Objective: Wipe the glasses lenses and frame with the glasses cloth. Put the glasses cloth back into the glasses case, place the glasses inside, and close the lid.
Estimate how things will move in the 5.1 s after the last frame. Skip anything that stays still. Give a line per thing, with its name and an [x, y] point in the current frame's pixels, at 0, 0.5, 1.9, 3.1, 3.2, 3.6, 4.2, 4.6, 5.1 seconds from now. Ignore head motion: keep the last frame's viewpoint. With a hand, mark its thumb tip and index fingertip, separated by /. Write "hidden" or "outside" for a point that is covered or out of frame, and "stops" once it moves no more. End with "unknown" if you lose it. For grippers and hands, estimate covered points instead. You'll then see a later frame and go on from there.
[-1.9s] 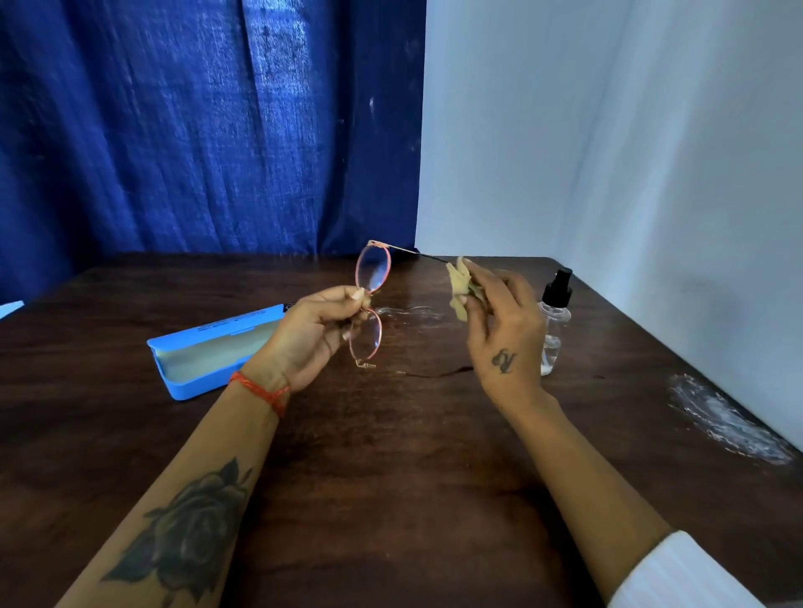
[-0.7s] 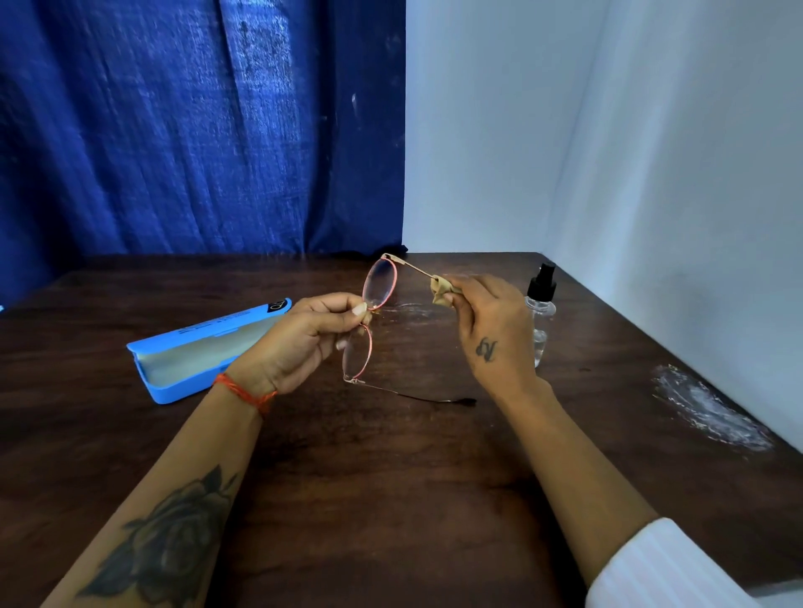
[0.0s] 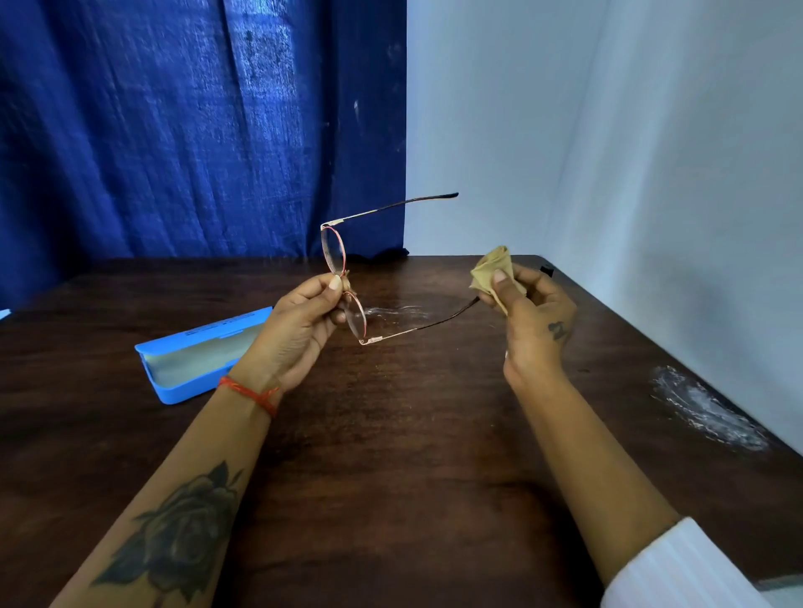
pink-rimmed eyeglasses: [345, 283] [359, 293] [397, 326] [410, 352] [412, 354] [409, 363] stops
yellow glasses cloth: [494, 275] [416, 409] [421, 421] [421, 421] [421, 421] [421, 421] [412, 400] [404, 437] [409, 402]
left hand: [341, 283]/[354, 282] [352, 292]/[364, 294] [348, 289]/[356, 276] [371, 370]/[387, 364] [373, 372]/[388, 367] [395, 387]/[394, 373] [375, 381]/[373, 384] [383, 374]/[373, 365] [402, 399]/[390, 336]
right hand: [493, 274]/[501, 267] [417, 418]/[405, 403] [438, 318]/[430, 306] [453, 384]/[451, 377] [456, 392]/[452, 381] [443, 362]/[439, 354] [430, 402]/[438, 401] [399, 389]/[427, 367] [405, 362]/[389, 337]

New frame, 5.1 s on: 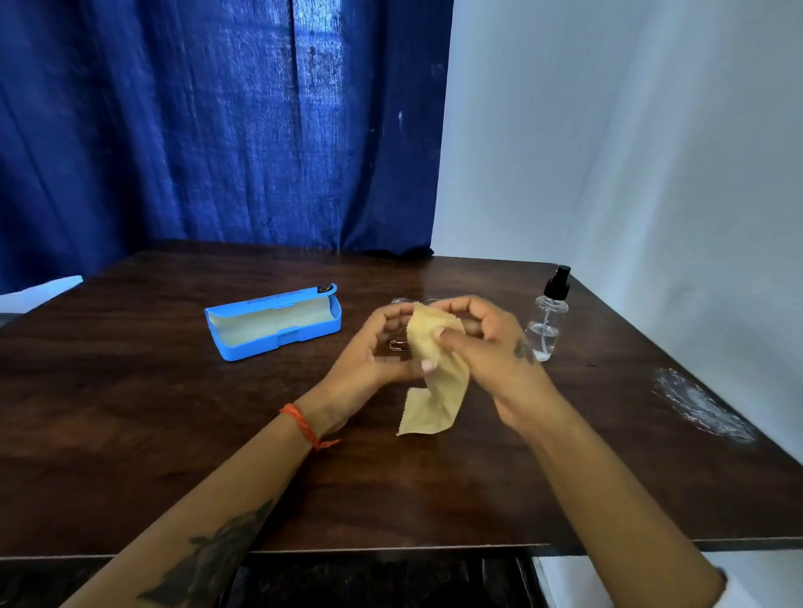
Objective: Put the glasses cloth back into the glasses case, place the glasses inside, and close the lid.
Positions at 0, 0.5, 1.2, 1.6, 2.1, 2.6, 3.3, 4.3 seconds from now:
yellow glasses cloth: [437, 371] [429, 410] [415, 416] [401, 402] [295, 319] [277, 319] [271, 321] [282, 324]
left hand: [433, 364]/[425, 312] [387, 402]/[386, 399] [375, 397]/[380, 384] [356, 404]/[350, 395] [229, 323]/[229, 314] [217, 322]/[214, 316] [244, 326]/[213, 289] [251, 293]/[246, 292]
right hand: [438, 333]/[426, 311] [478, 387]/[471, 374] [486, 385]/[471, 382] [454, 395]/[460, 388] [356, 309]/[355, 303] [327, 304]/[337, 301] [260, 348]/[267, 321] [294, 344]/[285, 298]

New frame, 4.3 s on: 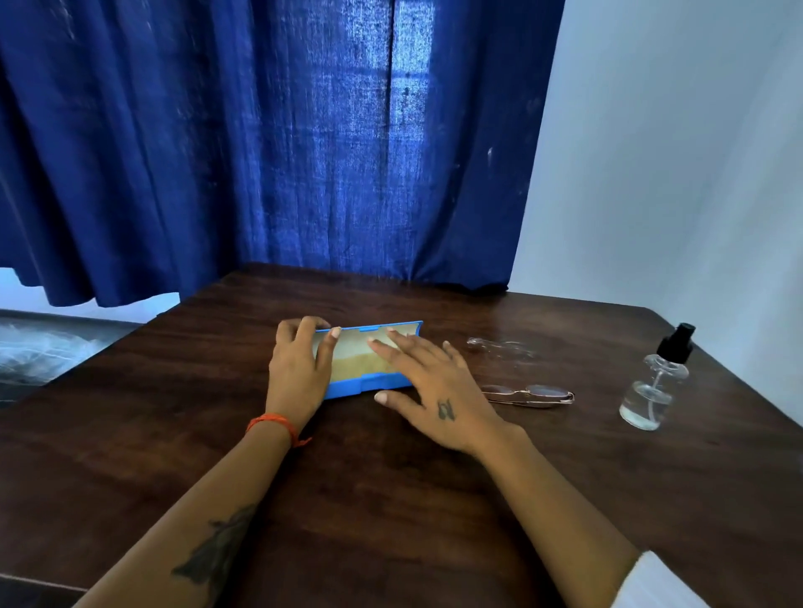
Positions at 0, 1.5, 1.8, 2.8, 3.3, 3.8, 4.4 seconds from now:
pink-rimmed eyeglasses: [524, 396] [414, 359] [384, 356] [376, 367] hidden hidden hidden
blue glasses case: [365, 360] [387, 363] [382, 362] [378, 363] [388, 367] [388, 365] [497, 381]
left hand: [335, 330]/[329, 327] [354, 342]/[356, 314] [358, 339]/[358, 318] [363, 347]/[366, 332] [364, 376]/[369, 350] [375, 366]/[342, 326] [482, 368]/[448, 334]
right hand: [376, 388]/[370, 338] [453, 379]/[444, 368] [413, 379]/[404, 365] [392, 336]/[385, 317] [395, 365]/[386, 336] [411, 362]/[439, 324] [522, 384]/[544, 352]

